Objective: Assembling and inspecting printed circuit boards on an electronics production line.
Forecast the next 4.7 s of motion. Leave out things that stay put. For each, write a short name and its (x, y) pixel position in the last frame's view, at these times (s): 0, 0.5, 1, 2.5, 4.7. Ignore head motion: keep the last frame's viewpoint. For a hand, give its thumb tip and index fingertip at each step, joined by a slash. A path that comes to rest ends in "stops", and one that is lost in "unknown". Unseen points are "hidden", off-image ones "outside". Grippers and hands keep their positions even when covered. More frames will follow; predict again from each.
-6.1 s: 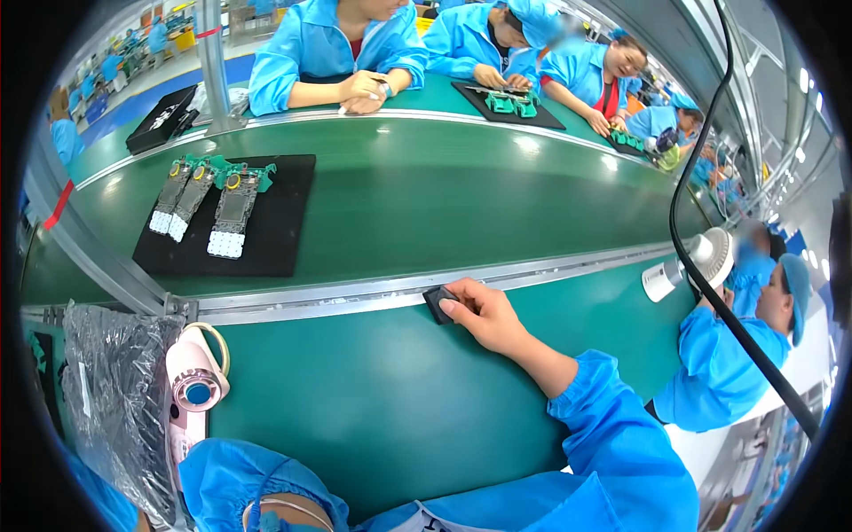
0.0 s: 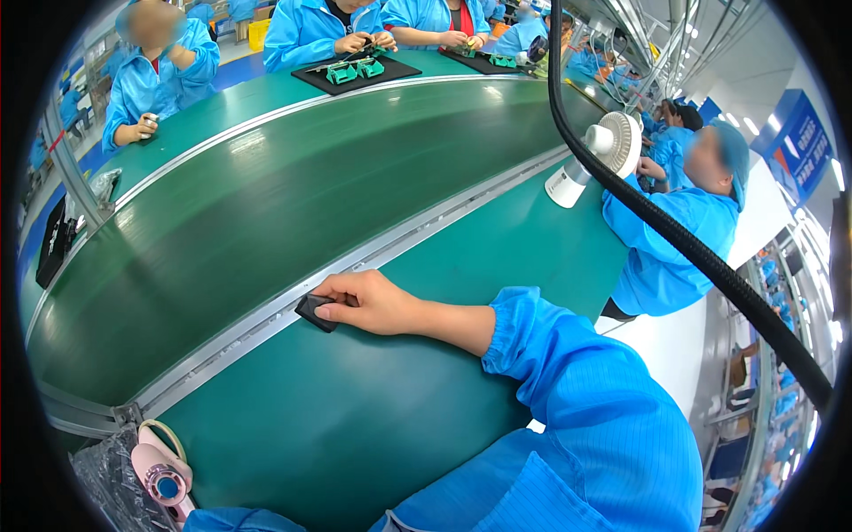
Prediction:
small black square block: (315, 311) (315, 311) (320, 309) (337, 303) (330, 307)
right hand: (321, 314)/(314, 301) (321, 315)/(313, 302) (324, 312)/(311, 291) (338, 303)/(328, 287) (332, 307)/(325, 290)

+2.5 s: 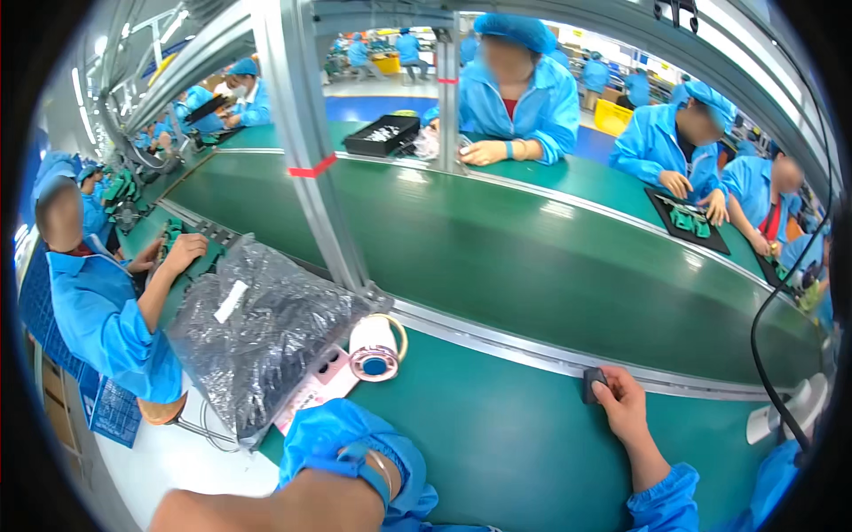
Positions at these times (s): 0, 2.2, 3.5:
small black square block: (592, 386) (590, 384) (606, 375)

